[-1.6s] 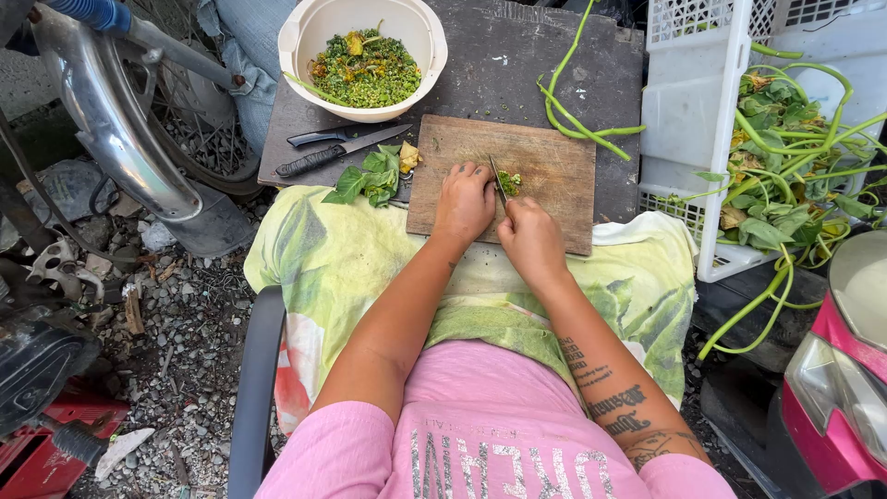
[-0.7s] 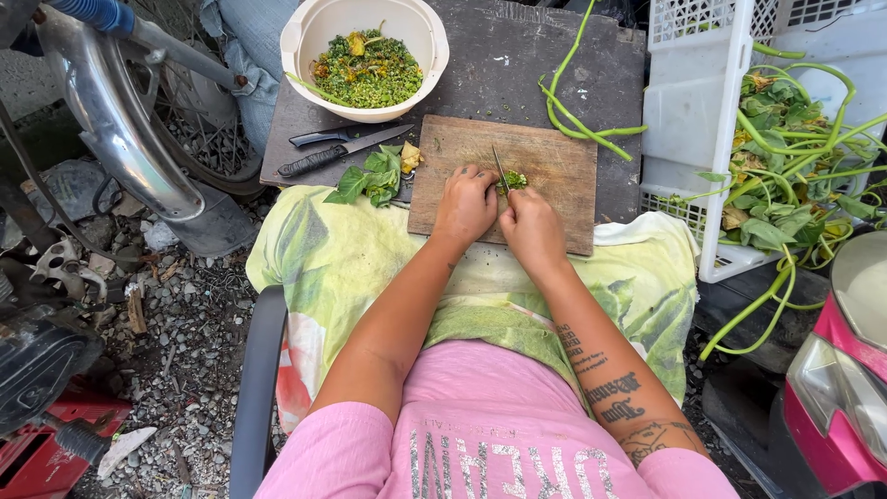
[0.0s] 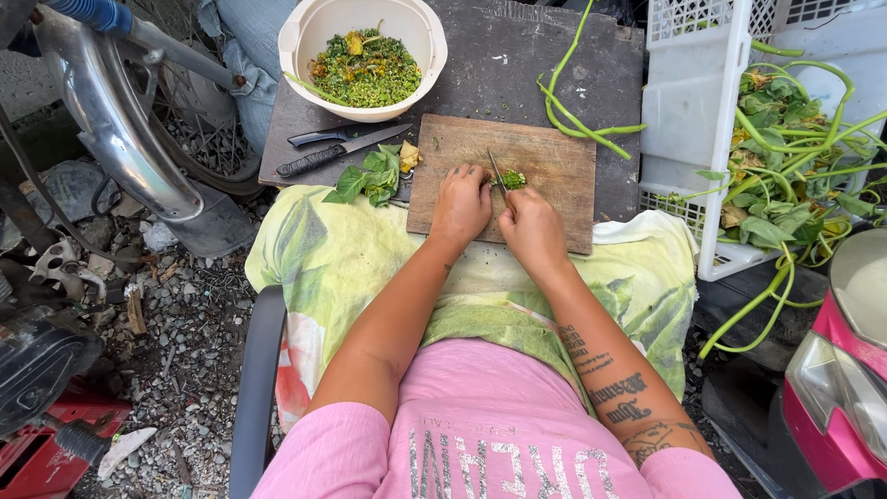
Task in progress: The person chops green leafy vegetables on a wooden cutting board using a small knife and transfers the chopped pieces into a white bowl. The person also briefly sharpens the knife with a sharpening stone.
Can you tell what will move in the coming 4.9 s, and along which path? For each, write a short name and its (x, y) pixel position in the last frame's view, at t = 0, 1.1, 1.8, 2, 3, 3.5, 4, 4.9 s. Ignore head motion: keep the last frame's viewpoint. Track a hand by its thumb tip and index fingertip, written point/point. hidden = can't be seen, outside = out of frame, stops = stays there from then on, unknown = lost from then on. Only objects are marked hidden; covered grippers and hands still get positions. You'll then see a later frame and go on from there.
small knife with orange handle: (499, 182) (490, 188) (512, 194) (514, 193) (504, 183) (503, 185) (502, 185) (491, 179)
green leaf: (346, 186) (337, 190) (495, 183) stops
left hand: (487, 185)/(486, 179) (351, 195)/(337, 183) (487, 179)/(491, 172) (500, 187)/(500, 178) (496, 190)/(497, 183) (493, 190)/(493, 186) (488, 188)/(490, 185) (483, 196)/(485, 190)
right hand: (508, 209)/(509, 204) (503, 220)/(504, 205) (522, 220)/(525, 207) (523, 218)/(526, 205) (511, 214)/(511, 202) (515, 218)/(514, 212) (513, 218)/(514, 210) (504, 210)/(504, 205)

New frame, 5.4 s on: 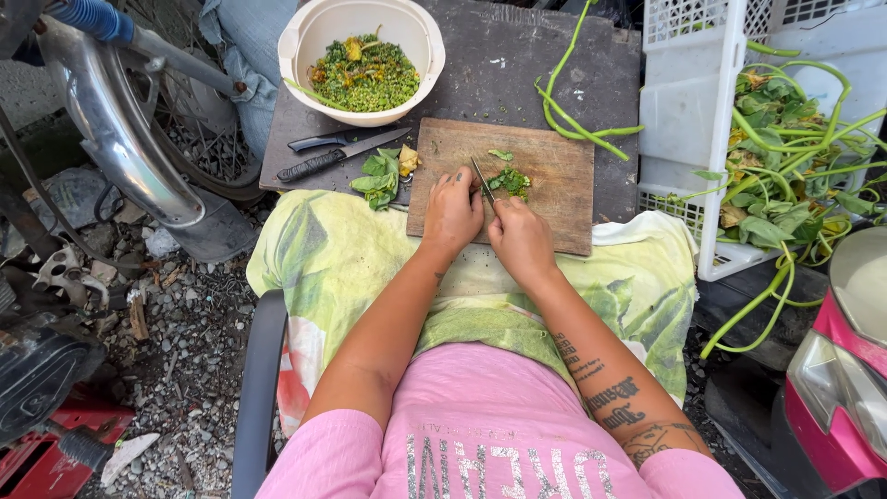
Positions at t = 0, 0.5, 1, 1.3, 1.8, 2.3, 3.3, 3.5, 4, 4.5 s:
small knife with orange handle: (485, 187) (543, 191) (517, 184) (506, 184) (522, 187) (503, 175) (498, 186) (492, 176) (495, 190) (504, 184)
small bunch of chopped greens: (511, 182) (514, 184) (509, 184) (502, 189) (507, 185) (502, 189) (496, 190) stops
left hand: (477, 193)/(475, 185) (499, 195)/(494, 143) (505, 193)/(511, 173) (503, 190)/(505, 181) (505, 191)/(507, 175) (498, 193)/(502, 186) (486, 195)/(487, 190) (485, 195)/(488, 191) (484, 194)/(487, 190) (484, 196)/(486, 183)
right hand: (497, 219)/(498, 213) (551, 216)/(553, 204) (525, 210)/(526, 198) (516, 214)/(517, 200) (532, 216)/(534, 203) (513, 209)/(515, 194) (507, 218)/(507, 210) (502, 207)/(502, 200) (505, 224)/(503, 211) (517, 215)/(517, 201)

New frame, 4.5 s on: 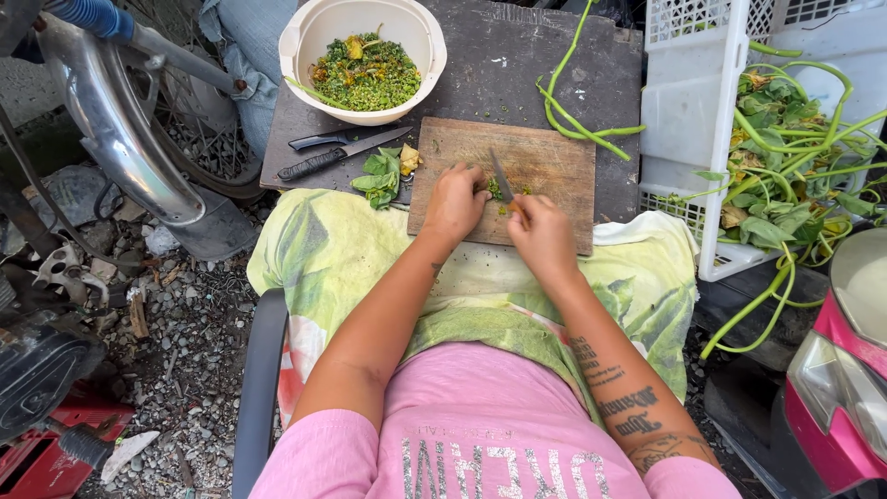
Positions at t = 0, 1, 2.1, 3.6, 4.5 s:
small knife with orange handle: (503, 183) (502, 181) (502, 188) (496, 191) (525, 181)
left hand: (483, 196)/(486, 183) (497, 191)/(498, 183) (486, 193)/(492, 185) (483, 189)/(486, 185) (505, 210)/(486, 175)
right hand: (516, 215)/(516, 200) (513, 211)/(515, 199) (515, 223)/(515, 216) (506, 226)/(505, 217) (538, 209)/(539, 194)

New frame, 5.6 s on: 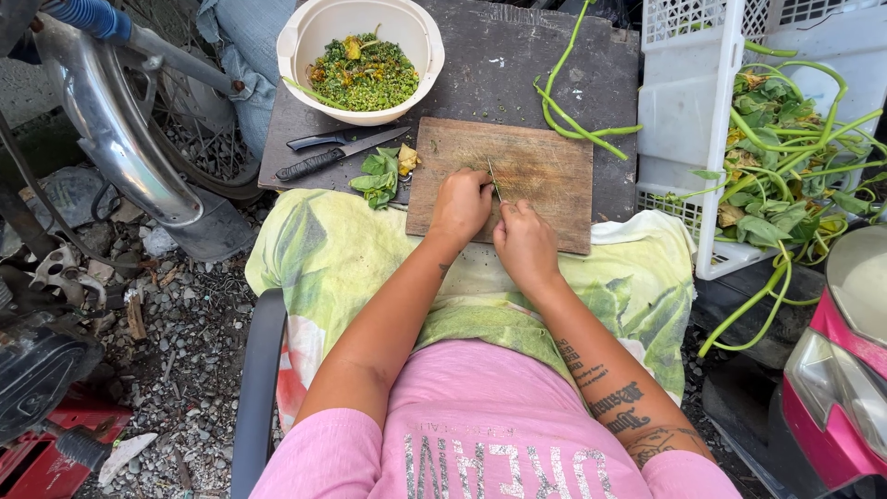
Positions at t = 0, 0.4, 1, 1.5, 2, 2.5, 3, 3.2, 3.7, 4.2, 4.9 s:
small knife with orange handle: (496, 186) (495, 191) (492, 187) (492, 187) (487, 177) (483, 180) (526, 191) (510, 192) (489, 192) (439, 120) (401, 108)
small bunch of chopped greens: (491, 189) (490, 190) (491, 189) (491, 186) (491, 184) (492, 184) (485, 185) (485, 184) (484, 184) (431, 107) (349, 87)
left hand: (489, 187)/(490, 181) (483, 189)/(488, 182) (481, 189)/(486, 184) (479, 190)/(485, 185) (477, 190)/(484, 185) (476, 193)/(481, 187) (463, 186)/(473, 173) (483, 199)/(475, 168) (482, 193)/(487, 173) (432, 117)/(431, 95) (350, 93)/(351, 76)
right hand: (502, 222)/(503, 208) (507, 226)/(506, 215) (506, 222)/(505, 210) (506, 220)/(505, 211) (499, 207)/(498, 200) (493, 213)/(493, 205) (538, 219)/(540, 204) (524, 224)/(524, 209) (500, 221)/(501, 210) (455, 151)/(454, 138) (429, 138)/(417, 128)

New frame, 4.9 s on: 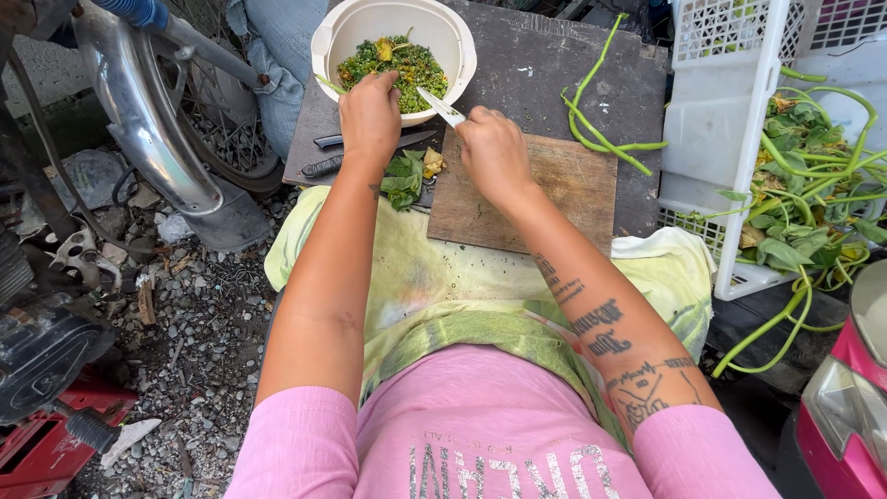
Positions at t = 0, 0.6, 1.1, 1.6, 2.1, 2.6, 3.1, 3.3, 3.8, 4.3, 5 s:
small knife with orange handle: (445, 111) (550, 190) (556, 195) (556, 194) (565, 192) (550, 200) (558, 191) (549, 194) (545, 190) stops
green leaf: (402, 173) (402, 173) (411, 176) (417, 146) (513, 188) (527, 189) stops
left hand: (393, 92)/(396, 75) (395, 108)/(400, 87) (409, 159)/(403, 158) (411, 127)/(408, 123) (533, 191)/(527, 183) (532, 176)/(525, 171) (536, 194)/(540, 186) (532, 197)/(538, 186) stops
right hand: (469, 143)/(459, 133) (564, 221)/(568, 206) (566, 231)/(572, 218) (567, 230)/(571, 218) (572, 227)/(578, 214) (561, 232)/(564, 221) (568, 224)/(571, 213) (558, 225)/(560, 214) (553, 223)/(555, 215) (551, 218)/(554, 211) (547, 222)/(549, 219)

